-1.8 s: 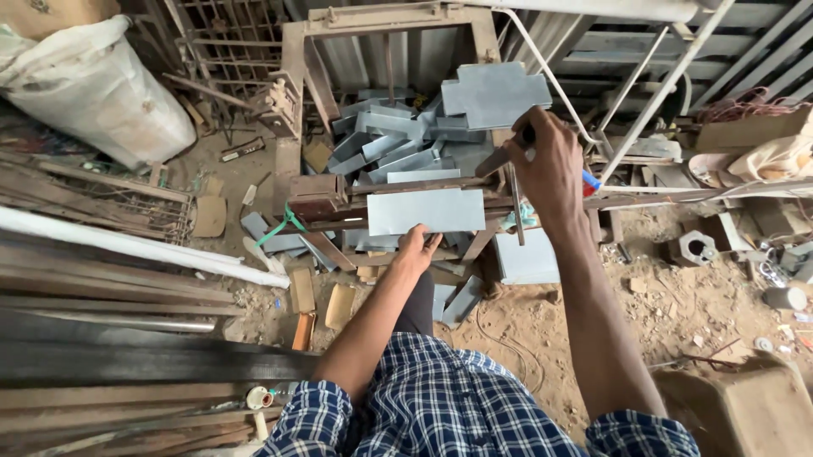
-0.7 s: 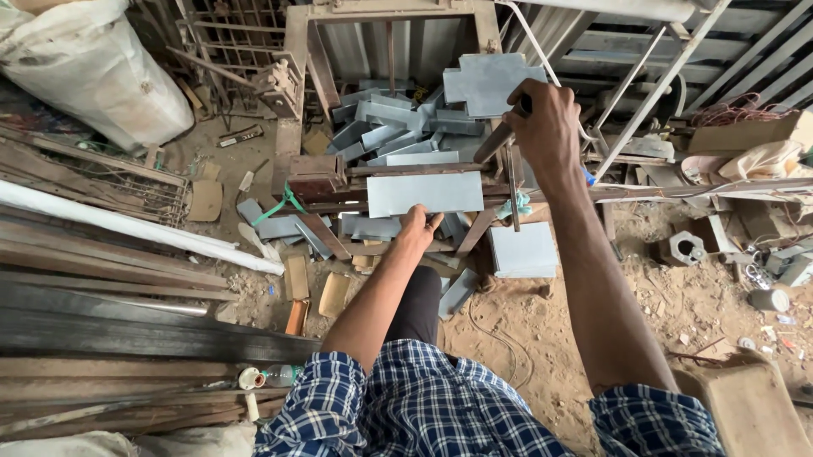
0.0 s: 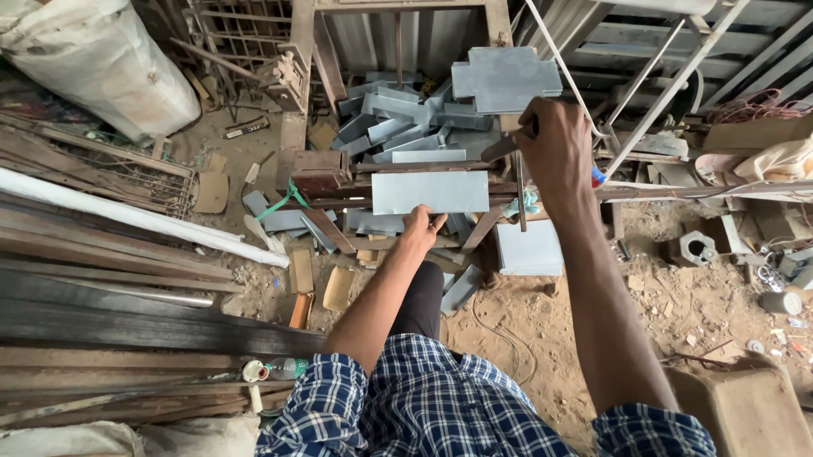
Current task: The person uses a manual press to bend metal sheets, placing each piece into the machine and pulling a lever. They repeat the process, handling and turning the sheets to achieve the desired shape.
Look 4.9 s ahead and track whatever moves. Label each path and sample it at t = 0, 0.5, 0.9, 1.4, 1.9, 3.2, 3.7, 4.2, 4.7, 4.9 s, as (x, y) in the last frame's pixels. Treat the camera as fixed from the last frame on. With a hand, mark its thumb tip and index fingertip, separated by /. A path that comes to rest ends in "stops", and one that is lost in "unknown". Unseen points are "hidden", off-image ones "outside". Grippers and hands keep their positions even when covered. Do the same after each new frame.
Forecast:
notched galvanized metal sheet: (429, 190) (427, 186) (407, 179) (426, 186) (421, 189) (436, 179) (429, 202) (392, 79) (369, 113) (369, 113)
rusty steel press lever: (509, 142) (504, 140) (497, 133) (509, 207) (507, 220) (522, 85) stops
left hand: (429, 207)/(430, 207) (437, 206)/(435, 207) (422, 197)/(432, 200) (453, 208)/(437, 196) (420, 182)/(434, 192) (443, 154)/(447, 170) (433, 185)/(444, 199) (367, 93)/(374, 100) (394, 227)/(387, 158) (396, 227)/(387, 160)
right hand: (518, 134)/(526, 123) (505, 138)/(518, 131) (486, 138)/(488, 141) (509, 270)/(513, 241) (554, 223)/(523, 210) (482, 196)/(492, 188) (446, 241)/(452, 245) (507, 309)/(500, 302) (535, 222)/(543, 210) (544, 126)/(550, 109)

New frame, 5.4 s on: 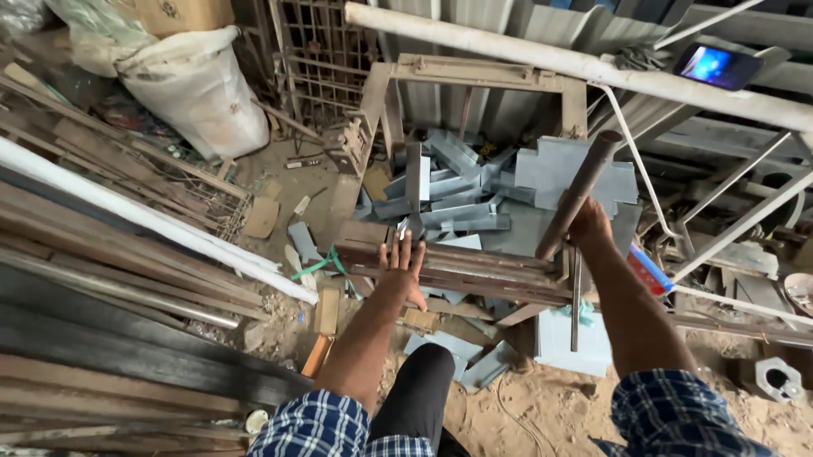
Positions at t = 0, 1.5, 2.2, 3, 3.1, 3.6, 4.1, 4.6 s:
notched galvanized metal sheet: (577, 176) (577, 374) (465, 322) (471, 308) (468, 305) (470, 302) (466, 297) (466, 292)
left hand: (426, 310)/(421, 242) (423, 348)/(425, 329) (412, 315)/(414, 315) (419, 288)/(421, 287) (418, 283)/(421, 282) (421, 281)/(423, 281) (417, 278)/(408, 277) (442, 314)/(442, 316)
right hand: (567, 217)/(565, 202) (605, 428)/(600, 412) (532, 338)/(527, 335) (535, 321)/(531, 318) (534, 312)/(531, 310) (535, 309)/(530, 308) (528, 303)/(527, 302) (555, 168)/(628, 129)

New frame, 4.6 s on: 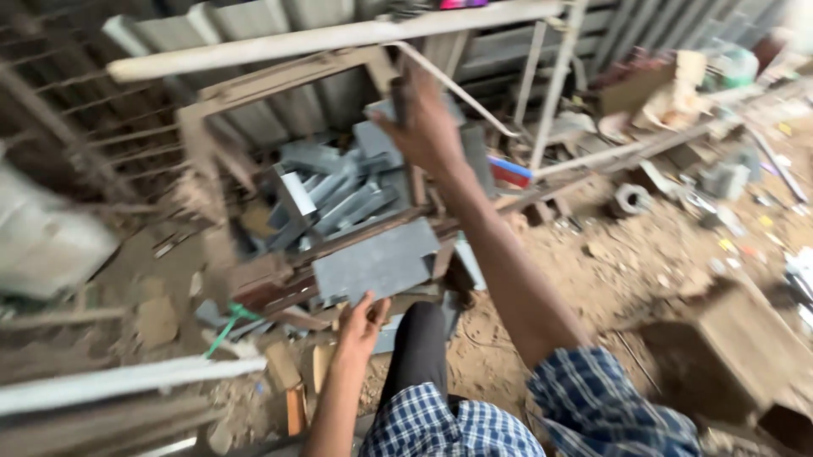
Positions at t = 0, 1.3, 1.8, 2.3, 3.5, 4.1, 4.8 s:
notched galvanized metal sheet: (377, 263) (375, 258) (374, 260) (375, 257) (371, 226) (367, 268) (395, 336)
rusty steel press lever: (409, 133) (440, 188) (424, 191) (429, 202) (412, 144) stops
left hand: (368, 294)/(370, 296) (370, 292)/(371, 287) (370, 295)/(368, 294) (369, 292)/(370, 290) (350, 235)/(351, 223) (351, 254)/(350, 243) (353, 345)/(369, 329)
right hand: (372, 114)/(406, 54) (425, 174)/(437, 167) (408, 180)/(430, 171) (428, 216)/(430, 208) (423, 227)/(432, 196) (410, 278)/(407, 277) (439, 314)/(422, 306)

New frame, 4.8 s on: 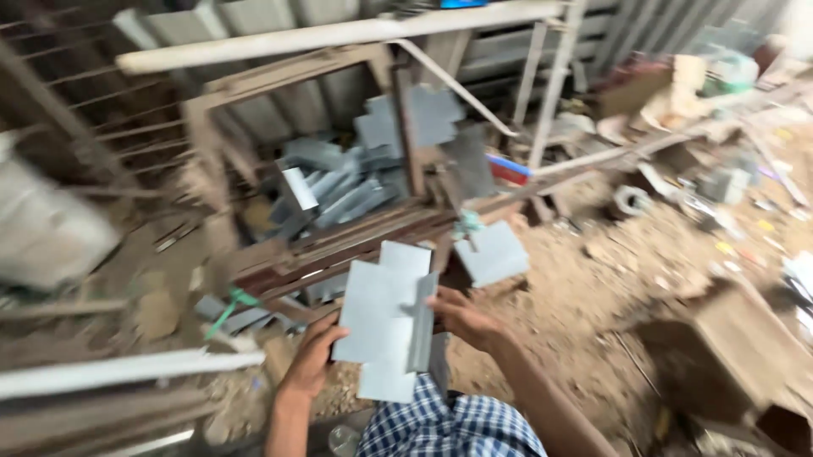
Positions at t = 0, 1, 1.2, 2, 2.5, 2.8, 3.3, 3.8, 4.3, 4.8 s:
notched galvanized metal sheet: (387, 320) (382, 258) (380, 256) (374, 246) stops
rusty steel press lever: (408, 132) (408, 132) (408, 132) (408, 132) (408, 132) (408, 132) (403, 137) (413, 164) (420, 172) (420, 173)
left hand: (346, 328)/(363, 313) (336, 284)/(335, 280) (337, 282)/(333, 278) (325, 266)/(326, 264) (323, 264)/(325, 264) (329, 269)/(348, 278) (364, 255)/(366, 260) (368, 267)/(371, 267) stops
right hand: (431, 299)/(415, 293) (394, 275)/(399, 269) (393, 272)/(399, 267) (430, 229)/(424, 236) (427, 234)/(425, 234) (435, 189)/(454, 172) (386, 101)/(384, 70) (413, 147)/(411, 123) (423, 163)/(426, 143) (424, 159)/(424, 139)

